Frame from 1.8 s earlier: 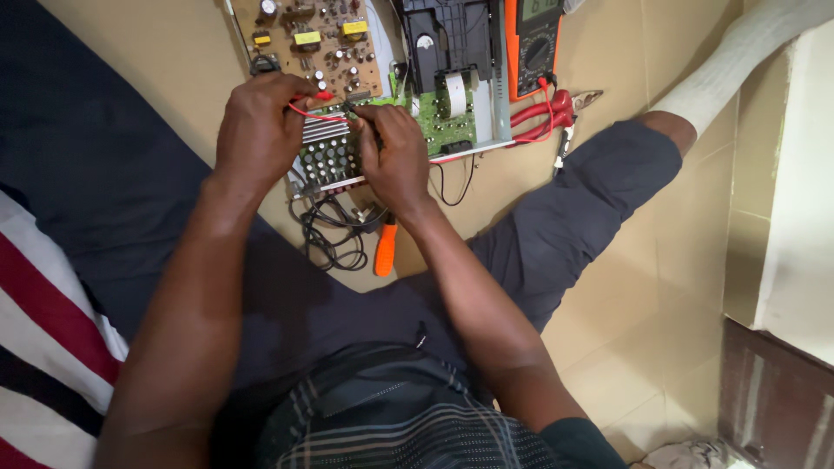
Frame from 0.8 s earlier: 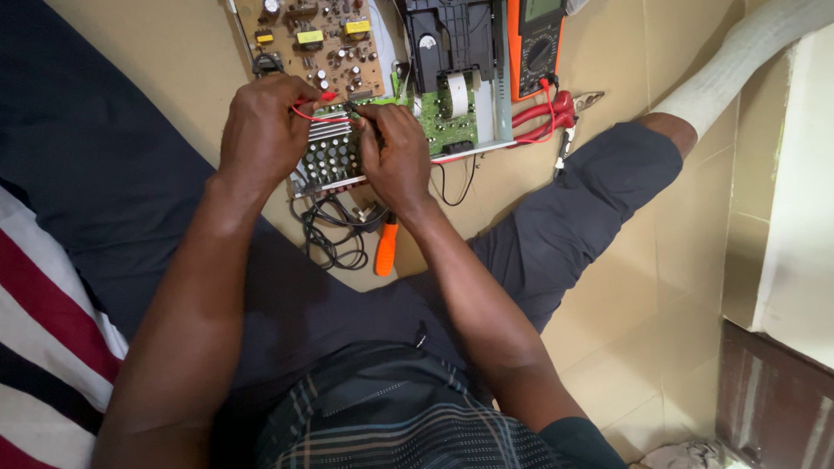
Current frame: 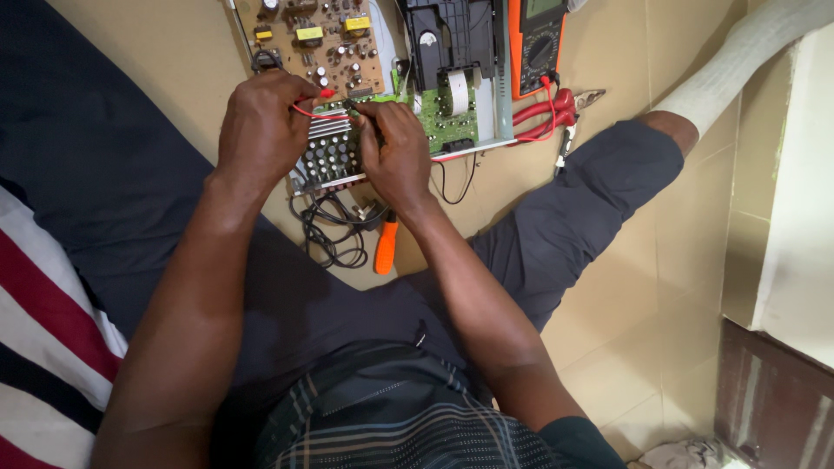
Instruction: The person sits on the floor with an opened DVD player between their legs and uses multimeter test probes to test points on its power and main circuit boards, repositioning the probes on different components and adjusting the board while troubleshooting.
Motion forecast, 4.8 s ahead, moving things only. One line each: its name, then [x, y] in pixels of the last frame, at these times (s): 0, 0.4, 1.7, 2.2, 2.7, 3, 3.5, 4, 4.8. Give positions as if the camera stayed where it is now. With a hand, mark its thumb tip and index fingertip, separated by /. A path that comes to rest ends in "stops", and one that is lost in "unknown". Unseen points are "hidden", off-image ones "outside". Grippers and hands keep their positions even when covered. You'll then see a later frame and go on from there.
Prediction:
left hand: [306, 102]/[313, 91] [327, 109]/[332, 91] [313, 107]/[324, 91] [307, 110]/[325, 89] stops

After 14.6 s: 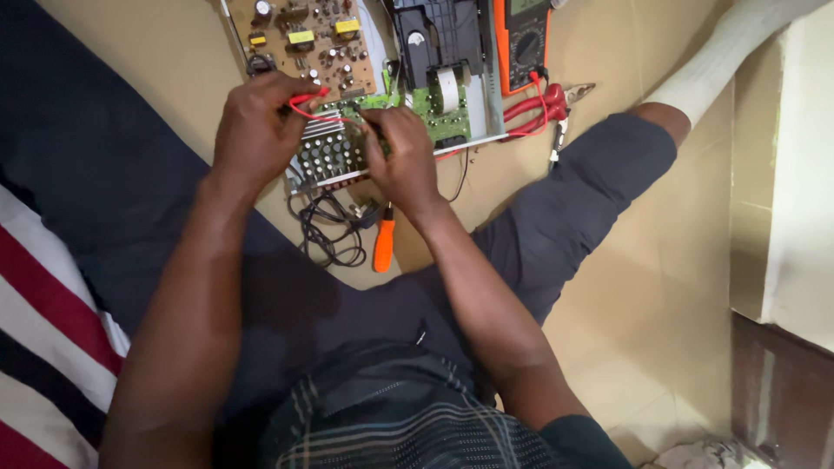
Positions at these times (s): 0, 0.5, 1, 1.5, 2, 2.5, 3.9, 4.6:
red multimeter test probe: [306, 96] [364, 128] [370, 181] [478, 101] [473, 83] [468, 93] [498, 102] [500, 100]
black multimeter test probe: [362, 121] [446, 156] [399, 173] [500, 120] [487, 117] [489, 118] [535, 97] [534, 94]
left hand: [307, 107]/[318, 88] [368, 144]/[357, 139] [376, 188]/[360, 180] [355, 173]/[356, 155] [356, 164]/[357, 149] [366, 161]/[361, 154] [414, 62]/outside [442, 69]/outside
right hand: [367, 127]/[365, 114] [433, 157]/[428, 139] [386, 178]/[386, 170] [484, 103]/[493, 90] [472, 104]/[489, 79] [484, 110]/[492, 105] [525, 115]/[534, 113] [523, 118]/[531, 114]

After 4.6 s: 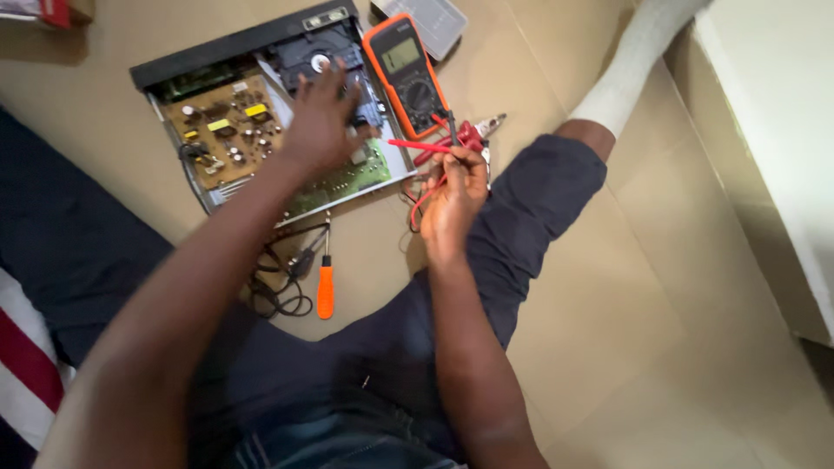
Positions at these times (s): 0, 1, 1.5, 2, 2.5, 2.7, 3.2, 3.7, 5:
red multimeter test probe: [424, 146] [398, 169] [396, 172] [390, 175] [388, 175] [389, 176] [387, 176] [373, 179] [245, 177]
black multimeter test probe: [453, 134] [429, 171] [424, 173] [421, 173] [418, 173] [418, 171] [413, 167] [405, 169] [337, 170]
left hand: [374, 131]/[357, 74] [223, 119]/[224, 101] [233, 121]/[231, 112] [228, 127]/[223, 85] [225, 131]/[225, 86] [226, 131]/[222, 83] [226, 126]/[225, 90] [293, 160]/[294, 157] [258, 177]/[262, 169]
right hand: [449, 157]/[456, 152] [423, 171]/[430, 168] [420, 174]/[425, 169] [411, 176]/[417, 171] [409, 177]/[415, 172] [409, 177]/[415, 173] [406, 178]/[412, 174] [399, 180]/[406, 167] [332, 175]/[333, 168]

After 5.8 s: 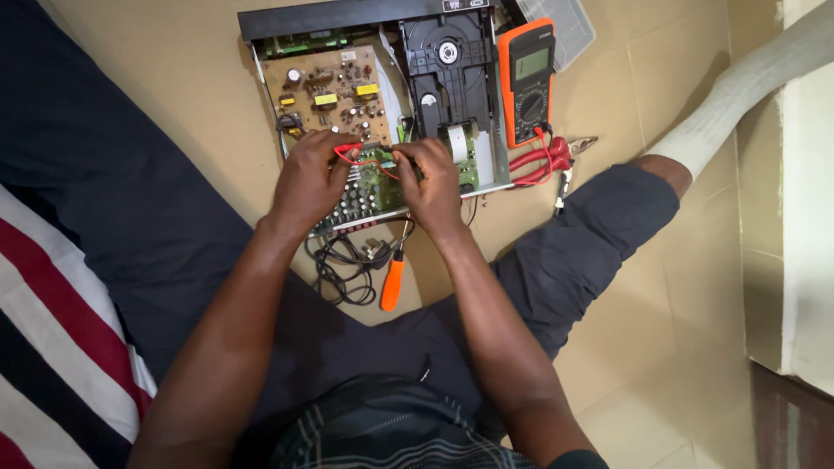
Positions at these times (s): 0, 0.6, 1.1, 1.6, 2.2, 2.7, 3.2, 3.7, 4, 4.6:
red multimeter test probe: [348, 149] [350, 150] [351, 149] [344, 143] [346, 150] [346, 151] [332, 147] [364, 149] stops
black multimeter test probe: [399, 154] [397, 155] [396, 155] [395, 152] [397, 154] [401, 156] [431, 151] [410, 151] stops
left hand: [352, 153]/[356, 142] [355, 157]/[358, 144] [348, 159]/[358, 142] [347, 150]/[351, 135] [347, 160]/[351, 143] [345, 161]/[353, 143] [337, 152]/[341, 137] [367, 154]/[370, 142] [364, 160]/[371, 142] [371, 153]/[374, 140]
right hand: [400, 155]/[397, 149] [397, 160]/[397, 154] [393, 160]/[394, 153] [398, 158]/[395, 148] [399, 161]/[398, 150] [402, 165]/[401, 154] [428, 159]/[425, 145] [414, 155]/[410, 147] stops

